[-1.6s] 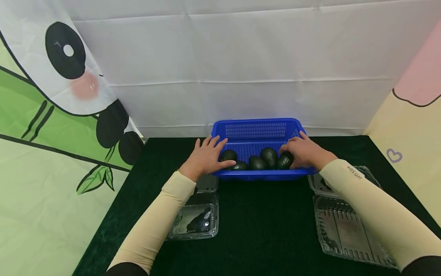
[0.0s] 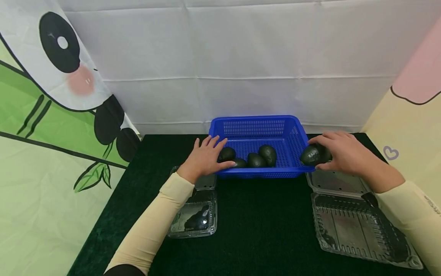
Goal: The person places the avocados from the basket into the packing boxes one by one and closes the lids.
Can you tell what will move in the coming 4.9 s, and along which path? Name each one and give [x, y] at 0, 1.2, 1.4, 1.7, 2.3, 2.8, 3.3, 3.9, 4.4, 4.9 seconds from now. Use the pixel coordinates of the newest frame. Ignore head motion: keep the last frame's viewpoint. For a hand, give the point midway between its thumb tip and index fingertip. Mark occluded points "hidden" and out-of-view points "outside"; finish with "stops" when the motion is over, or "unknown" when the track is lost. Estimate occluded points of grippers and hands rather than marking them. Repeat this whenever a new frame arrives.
dark green avocado: [314, 155] [325, 184] [328, 189] [332, 196] [333, 209] [330, 210] [328, 210] [328, 212] [330, 215] [345, 231]
right hand: [306, 156] [316, 184] [320, 189] [324, 197] [323, 210] [321, 212] [319, 214] [319, 216] [324, 213] [323, 206]

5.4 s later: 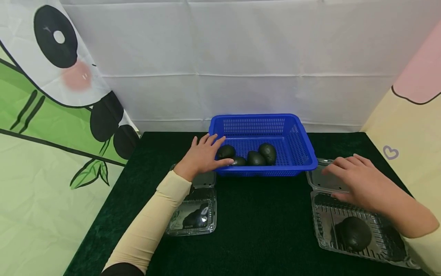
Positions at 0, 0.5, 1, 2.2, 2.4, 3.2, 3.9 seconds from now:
right hand: [319, 185] [301, 155] [288, 139] [263, 139] [260, 140] [255, 149] [259, 152]

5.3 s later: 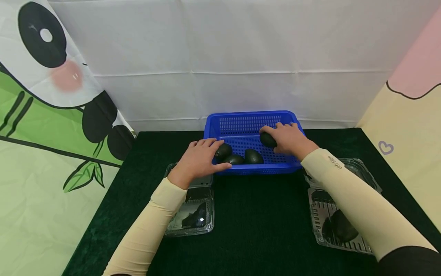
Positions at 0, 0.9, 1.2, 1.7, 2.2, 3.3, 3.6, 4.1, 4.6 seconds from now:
dark green avocado: [269, 140] [288, 134] [300, 136] [318, 144] [330, 154] [364, 193] [373, 205] [375, 215] [371, 219]
right hand: [260, 141] [278, 136] [290, 138] [305, 146] [317, 155] [349, 192] [358, 202] [360, 211] [358, 219]

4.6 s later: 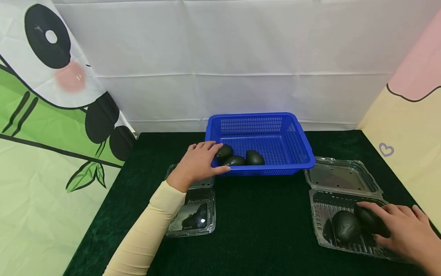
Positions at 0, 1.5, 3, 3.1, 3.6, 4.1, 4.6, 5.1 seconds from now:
dark green avocado: [372, 220] [374, 229] stops
right hand: [359, 221] [349, 175] [297, 132] [293, 131] [273, 133] [255, 142] [245, 152] [240, 155]

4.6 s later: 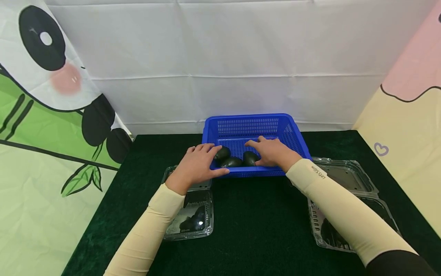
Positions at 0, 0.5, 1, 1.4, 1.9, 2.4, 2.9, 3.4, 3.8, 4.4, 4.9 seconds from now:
dark green avocado: [252, 159] [251, 158] [253, 157] [256, 157] [261, 156] [273, 139] [286, 138] [295, 143] [312, 157] [329, 177] [332, 195]
right hand: [242, 153] [238, 156] [240, 155] [245, 157] [251, 157] [261, 143] [274, 143] [283, 151] [300, 164] [315, 185] [317, 200]

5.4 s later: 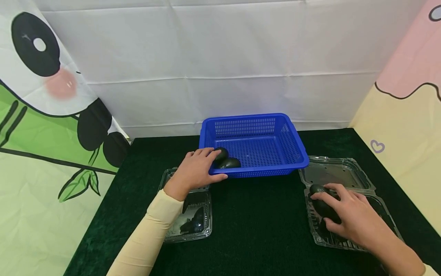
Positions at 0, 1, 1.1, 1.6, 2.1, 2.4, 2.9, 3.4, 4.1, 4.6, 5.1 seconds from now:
right hand: [310, 207] [306, 215] [306, 215] [308, 212] [309, 212] [310, 211] [311, 211] [310, 212] [310, 214] stops

